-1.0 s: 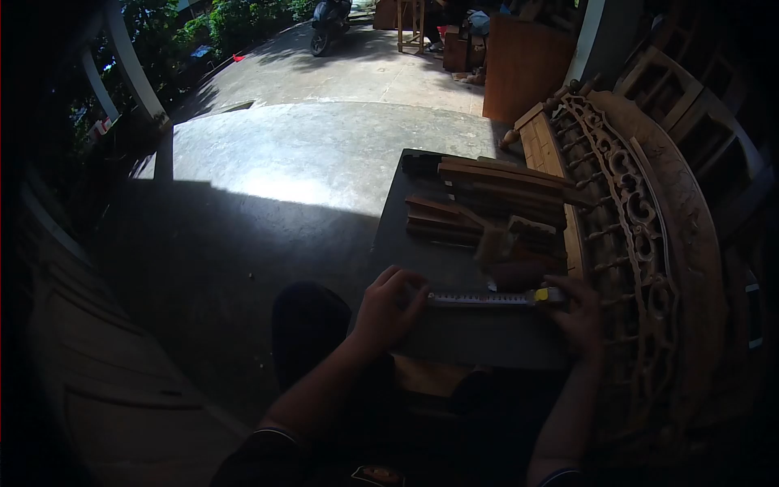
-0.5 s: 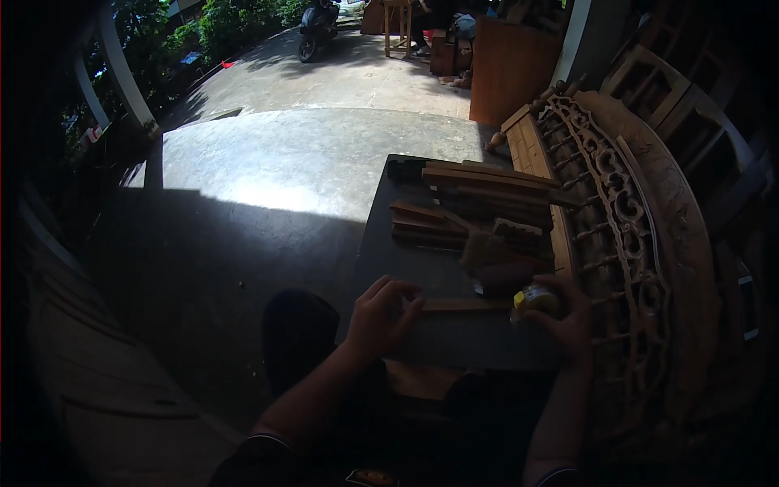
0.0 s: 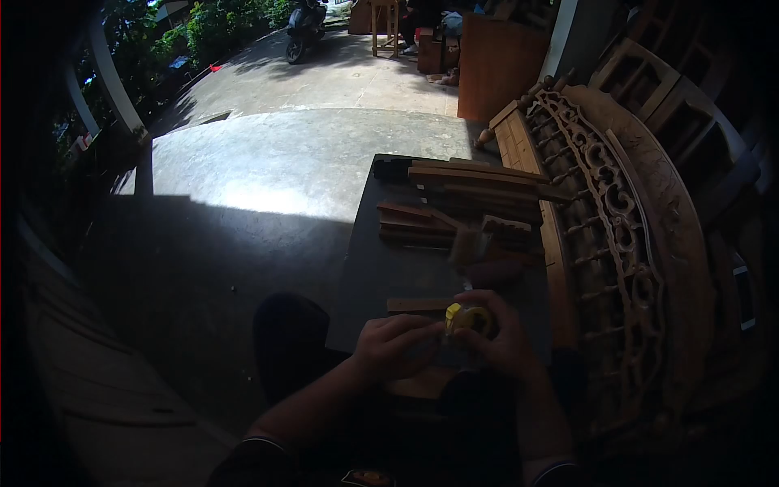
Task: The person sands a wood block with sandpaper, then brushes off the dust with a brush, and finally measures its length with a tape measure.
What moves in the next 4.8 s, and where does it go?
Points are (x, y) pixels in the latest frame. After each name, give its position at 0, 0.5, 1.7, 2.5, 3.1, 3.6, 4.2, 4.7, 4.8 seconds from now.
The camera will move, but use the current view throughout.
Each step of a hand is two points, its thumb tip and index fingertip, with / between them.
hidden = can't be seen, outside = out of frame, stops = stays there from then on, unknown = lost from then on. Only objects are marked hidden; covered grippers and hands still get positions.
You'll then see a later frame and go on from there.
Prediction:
yellow tape measure: (469, 320) (529, 306) (494, 316) (492, 301) (468, 319) (446, 341) (440, 386) (423, 391) (424, 391)
thin light wood strip: (436, 304) (436, 304) (436, 304) (436, 304) (436, 304) (436, 304) (417, 318) (423, 322) (423, 322)
left hand: (436, 341)/(442, 328) (365, 274)/(353, 255) (388, 294)/(379, 280) (414, 316)/(410, 293) (425, 327)/(425, 308) (421, 318)/(419, 322) (414, 309)/(403, 307) (430, 321)/(421, 300) (428, 319)/(421, 295)
right hand: (453, 337)/(460, 298) (519, 309)/(521, 285) (481, 325)/(492, 295) (483, 311)/(495, 279) (448, 323)/(466, 297) (436, 350)/(437, 325) (428, 394)/(436, 367) (413, 402)/(422, 377) (415, 399)/(424, 375)

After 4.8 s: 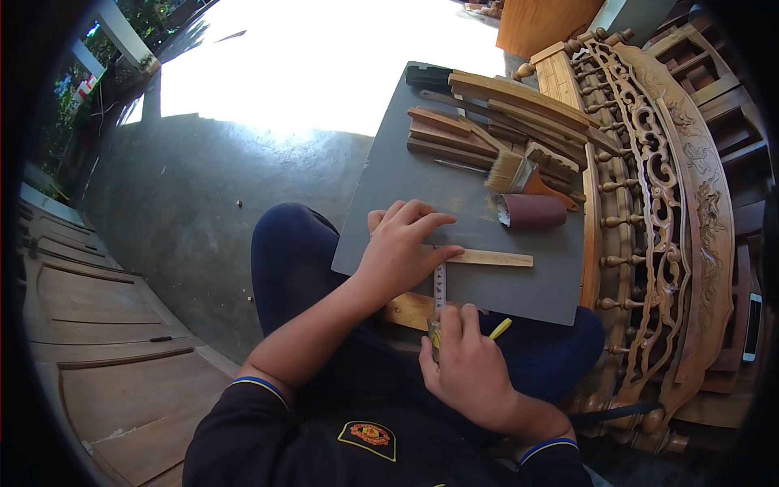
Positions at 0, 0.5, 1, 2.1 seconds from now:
yellow tape measure: (441, 336) (515, 275) (583, 240) (550, 124)
left hand: (456, 249)/(451, 220) (473, 289)/(474, 248) (441, 257)/(455, 239) (447, 264)/(458, 250)
right hand: (430, 344)/(444, 317) (499, 272)/(535, 246) (579, 252)/(597, 225) (563, 117)/(565, 109)

